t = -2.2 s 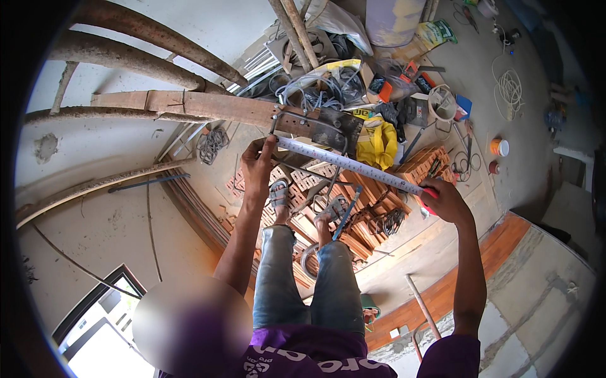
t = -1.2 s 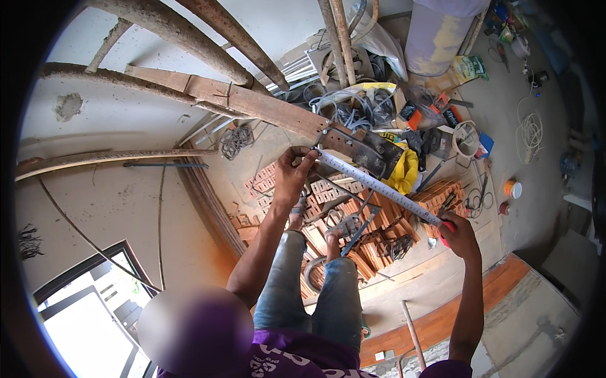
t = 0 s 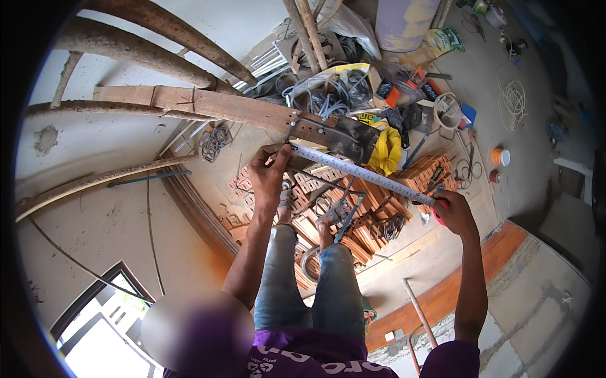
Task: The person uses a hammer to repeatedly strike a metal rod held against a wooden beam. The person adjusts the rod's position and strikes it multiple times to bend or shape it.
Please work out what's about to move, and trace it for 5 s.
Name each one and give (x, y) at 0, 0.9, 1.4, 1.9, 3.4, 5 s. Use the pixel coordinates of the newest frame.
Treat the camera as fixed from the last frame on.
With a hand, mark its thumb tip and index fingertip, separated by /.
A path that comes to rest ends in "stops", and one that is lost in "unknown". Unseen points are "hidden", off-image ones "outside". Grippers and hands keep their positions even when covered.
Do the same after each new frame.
red tape measure: (440, 207) (442, 205) (407, 250) (337, 224) (321, 179) (321, 179)
blue rebar bending wrench: (348, 219) (348, 219) (348, 219) (348, 219) (339, 225) (383, 193)
left hand: (288, 148)/(287, 148) (285, 155)/(288, 134) (292, 239)/(295, 224) (277, 250)/(275, 234) (297, 264)/(297, 252) (286, 138)/(288, 137)
right hand: (435, 205)/(435, 201) (432, 203)/(432, 200) (392, 241)/(394, 233) (326, 225)/(333, 221) (333, 237)/(341, 231) (361, 197)/(353, 197)

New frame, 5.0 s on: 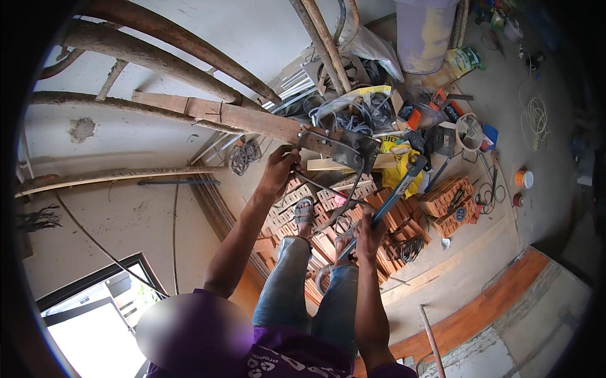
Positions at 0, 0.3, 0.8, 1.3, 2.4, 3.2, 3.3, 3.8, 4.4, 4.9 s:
metal rod bent into a rectangular loop: (329, 163) (328, 164) (326, 166) (347, 201) (330, 182) (333, 178) (329, 171) (328, 167) stops
blue rebar bending wrench: (386, 205) (388, 210) (409, 198) (425, 172) (398, 262) (402, 264) (401, 263) (392, 258) (393, 257) (390, 252)
left hand: (297, 151)/(300, 150) (290, 141)/(295, 146) (282, 139)/(286, 145) (316, 189)/(325, 196) (329, 151)/(328, 168) (293, 167)/(301, 171) (292, 155)/(302, 155) (297, 157)/(305, 152) (296, 149)/(300, 155) (297, 149)/(298, 157)
right hand: (365, 209)/(360, 210) (366, 204)/(363, 217) (375, 202)/(372, 213) (382, 184)/(380, 197) (382, 284)/(381, 290) (386, 286)/(390, 289) (385, 285)/(389, 289) (377, 282)/(382, 287) (378, 278)/(381, 283) (376, 274)/(381, 279)

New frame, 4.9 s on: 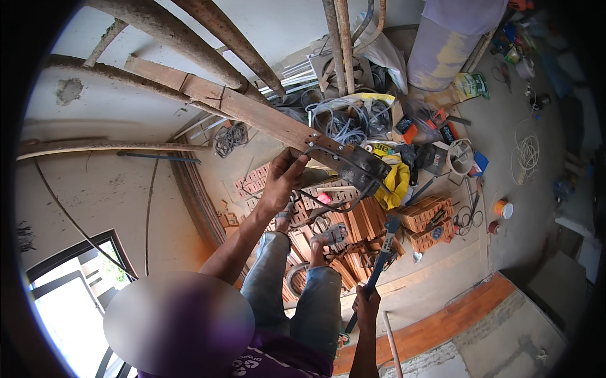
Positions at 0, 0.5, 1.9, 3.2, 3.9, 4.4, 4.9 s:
blue rebar bending wrench: (376, 270) (374, 270) (431, 243) (426, 161) (425, 157) (415, 149) (426, 158)
left hand: (304, 157)/(304, 165) (307, 150)/(309, 139) (293, 154)/(304, 161) (297, 150)/(304, 161) (296, 151)/(304, 158) stops
right hand: (358, 287)/(361, 292) (356, 286)/(359, 292) (428, 269)/(424, 277) (449, 155)/(455, 140) (448, 152)/(455, 133) (447, 135)/(450, 112) (447, 152)/(452, 130)

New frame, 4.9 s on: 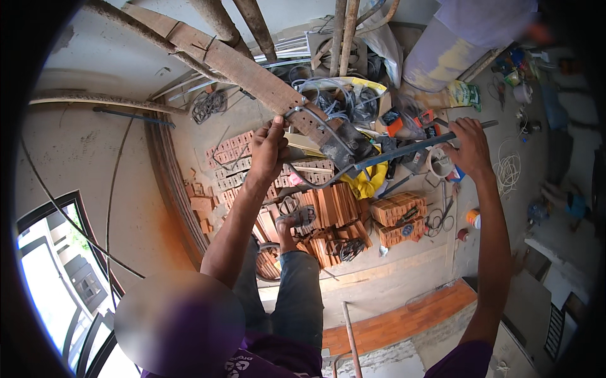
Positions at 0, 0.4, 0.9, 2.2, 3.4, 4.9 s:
blue rebar bending wrench: (417, 147) (419, 145) (416, 142) (412, 176) (406, 193) (369, 221)
right hand: (441, 146)/(449, 124) (447, 144)/(456, 123) (444, 137)/(451, 118) (456, 186)/(468, 180) (447, 212)/(459, 207) (388, 259)/(396, 269)

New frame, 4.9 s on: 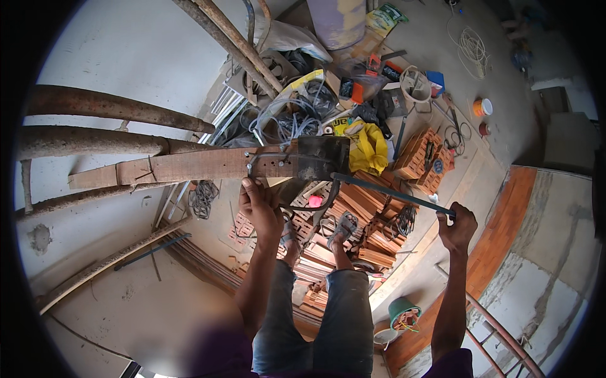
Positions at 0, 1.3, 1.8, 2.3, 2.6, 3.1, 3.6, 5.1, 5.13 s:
metal rod bent into a rectangular loop: (294, 182) (294, 179) (285, 180) (291, 184) (290, 183) (266, 189) (186, 166) (291, 200) (299, 198)
blue rebar bending wrench: (396, 195) (374, 148) (409, 144) (397, 142) (401, 139) (346, 99) (266, 168) (417, 221) (417, 218)
left hand: (244, 180)/(259, 188) (242, 175)/(253, 184) (228, 176)/(240, 183) (239, 179)/(250, 202) (231, 166)/(240, 193) (181, 182)/(209, 183) (158, 204)/(181, 208) (234, 214)/(246, 203) (247, 210)/(257, 200)
right hand: (437, 214)/(450, 217) (333, 205)/(340, 217) (327, 198)/(330, 211) (328, 199)/(332, 211) (319, 205)/(324, 218) (313, 209)/(321, 220) (314, 248)/(323, 252) (402, 262)/(401, 274) (403, 261)/(402, 274)

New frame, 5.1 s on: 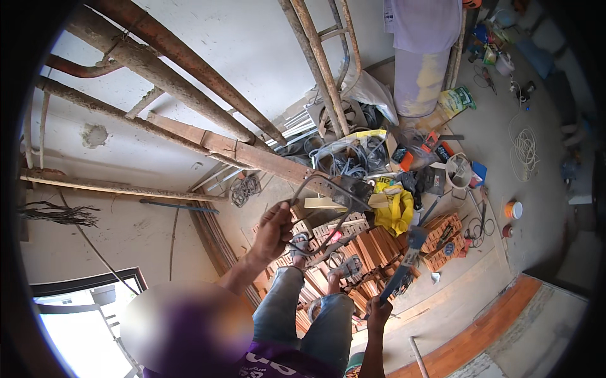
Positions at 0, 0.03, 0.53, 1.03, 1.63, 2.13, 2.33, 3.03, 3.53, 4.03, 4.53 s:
metal rod bent into a rectangular loop: (320, 212) (325, 214) (330, 212) (335, 211) (335, 210) (336, 212) (336, 212) (331, 214) (333, 214) stops
blue rebar bending wrench: (400, 271) (401, 269) (411, 273) (415, 260) (397, 250) (389, 239) (391, 241) (344, 229) (349, 217) (356, 224) (448, 221)
left hand: (283, 204)/(293, 201) (291, 206)/(300, 203) (302, 208)/(304, 213) (309, 208)/(315, 206) (311, 207)/(316, 203) (311, 209)/(317, 207) (310, 209)/(318, 209) (309, 210)/(316, 212) stops
right hand: (375, 296)/(371, 307) (376, 295)/(371, 307) (388, 298)/(384, 310) (395, 289)/(388, 301) (399, 279)/(402, 288) (397, 278)/(394, 292) (396, 278)/(392, 292) (338, 266)/(332, 277) (338, 257)/(329, 269) (342, 255)/(332, 267) (438, 248)/(430, 258)

